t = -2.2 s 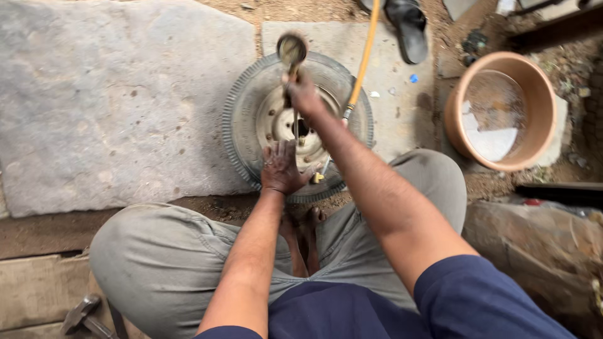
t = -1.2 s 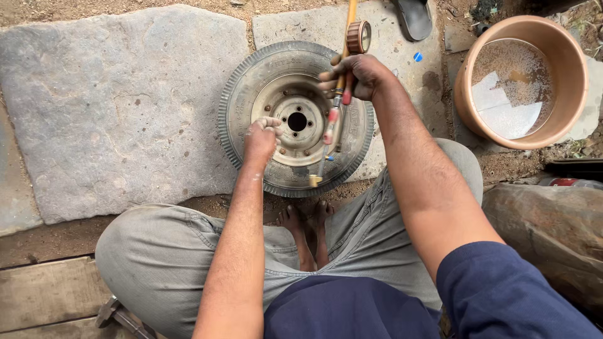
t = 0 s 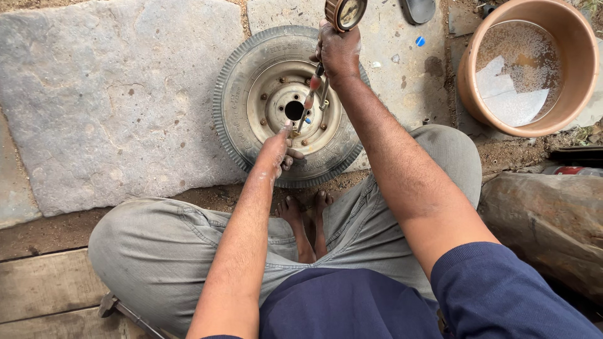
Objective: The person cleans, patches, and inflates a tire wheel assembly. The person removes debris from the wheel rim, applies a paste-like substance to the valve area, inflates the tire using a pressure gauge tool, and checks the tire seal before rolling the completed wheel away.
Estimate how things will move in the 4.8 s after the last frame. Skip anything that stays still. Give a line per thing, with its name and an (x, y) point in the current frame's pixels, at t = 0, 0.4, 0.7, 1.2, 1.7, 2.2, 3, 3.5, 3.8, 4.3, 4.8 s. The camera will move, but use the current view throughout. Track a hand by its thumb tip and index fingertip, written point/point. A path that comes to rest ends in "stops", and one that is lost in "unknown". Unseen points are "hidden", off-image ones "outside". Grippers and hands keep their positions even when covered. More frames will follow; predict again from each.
dial pressure gauge: (341, 30) (342, 33) (345, 35) (348, 30) (334, 29) (333, 28) (335, 22) (355, 19) (302, 55) (289, 69) (281, 70)
yellow air hose with nozzle: (316, 80) (316, 82) (318, 86) (323, 84) (321, 84) (320, 82) (319, 81) (356, 79) (362, 72) stops
left hand: (288, 124)/(294, 142) (291, 122)/(293, 139) (293, 122)/(297, 140) (295, 124)/(300, 145) (300, 137)/(296, 145) (300, 134)/(297, 143) (295, 128)/(294, 137) (290, 128)/(294, 136) (292, 131)/(296, 139) (291, 144)/(297, 149) (300, 151)/(296, 156)
right hand: (323, 22)/(322, 29) (327, 31)/(332, 23) (335, 31)/(336, 30) (339, 35)/(351, 21) (328, 33)/(346, 12) (327, 29)/(344, 6) (329, 24)/(344, 8) (350, 32)/(360, 27) (285, 51)/(285, 57) (271, 66)/(271, 71) (270, 66)/(279, 73)

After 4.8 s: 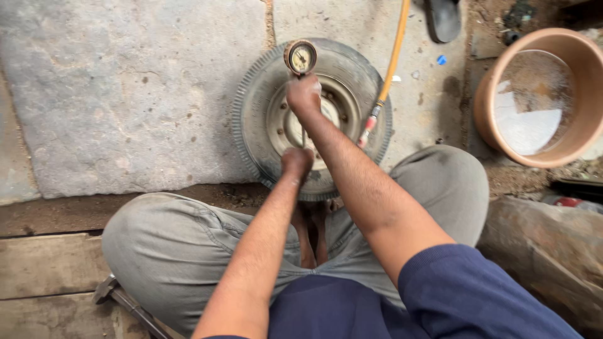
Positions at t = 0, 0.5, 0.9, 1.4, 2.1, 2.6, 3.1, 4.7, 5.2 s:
dial pressure gauge: (301, 73) (302, 76) (302, 61) (264, 30) (248, 54) (236, 55) (241, 54) hidden hidden
left hand: (310, 155)/(304, 159) (308, 146)/(308, 158) (315, 135)/(300, 140) (267, 95)/(258, 111) (260, 61)/(264, 82) (252, 62)/(260, 81) (253, 61)/(261, 79) (289, 108)/(274, 94) (287, 104)/(266, 97)
right hand: (291, 68)/(299, 76) (292, 74)/(298, 78) (283, 64)/(286, 73) (465, 108)/(499, 90) (431, 77)/(438, 56) (325, 149)/(313, 129) (331, 147)/(316, 131) outside outside

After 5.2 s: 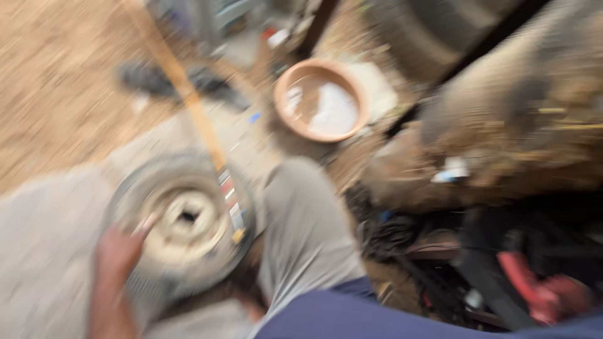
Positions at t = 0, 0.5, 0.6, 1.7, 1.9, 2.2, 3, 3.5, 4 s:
small tire on cream rim: (182, 224) (182, 224) (182, 224) (198, 219) (198, 220) (141, 180) (77, 162) (111, 160) (111, 160)
left hand: (154, 221)/(137, 229) (142, 219)/(135, 229) (141, 221)/(131, 230) (101, 247)/(123, 260) (91, 241)/(118, 254) outside/(22, 244) (23, 211)/(35, 215) (109, 206)/(121, 212) (104, 217)/(111, 206)
right hand: (499, 215)/(508, 209) (438, 79)/(445, 63) (371, 58)/(373, 39) (235, 157)/(251, 170) (228, 151)/(253, 164) (204, 114)/(203, 121) (146, 167)/(157, 152) (166, 162)/(167, 141) (182, 161)/(188, 157)

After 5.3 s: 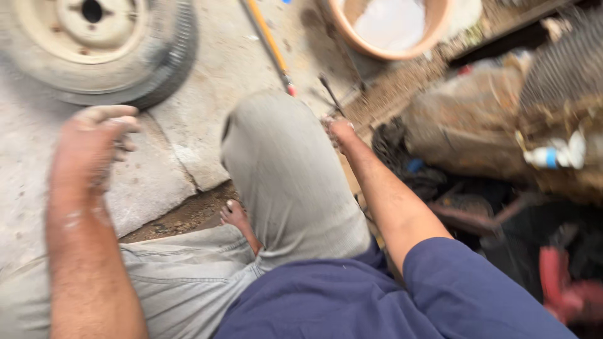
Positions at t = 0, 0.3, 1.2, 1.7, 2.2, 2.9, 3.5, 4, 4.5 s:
metal hammer: hidden hidden hidden hidden hidden hidden hidden outside (140, 329)
metal T-handle wrench: (333, 99) (331, 95) (428, 222) outside outside hidden hidden hidden hidden
left hand: (130, 123)/(132, 111) (157, 93)/(160, 86) unknown
right hand: (319, 122)/(322, 118) (291, 106)/(294, 111) (423, 199)/(431, 183) outside outside outside (477, 272)/(473, 259) (360, 168)/(364, 160) (291, 215)/(294, 198)

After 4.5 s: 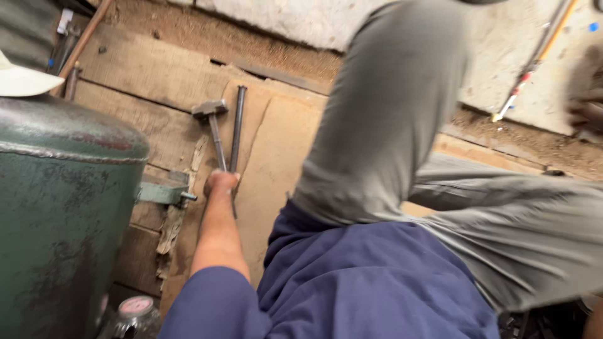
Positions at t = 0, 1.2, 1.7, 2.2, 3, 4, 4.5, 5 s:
metal hammer: (217, 137) (217, 137) (217, 137) (225, 148) (208, 76) (24, 74) (18, 94) (15, 90)
dark metal chisel bar: (236, 139) hidden (237, 96) (235, 123) (180, 17) outside outside outside
purple banknote: hidden hidden hidden hidden (453, 21) (283, 96) (263, 74) (251, 88)
left hand: (240, 174)/(225, 174) (250, 142)/(242, 148) (245, 159)/(243, 166) (245, 182)/(245, 192) (217, 35)/(222, 44) outside outside outside
right hand: (542, 113)/(541, 111) outside unknown

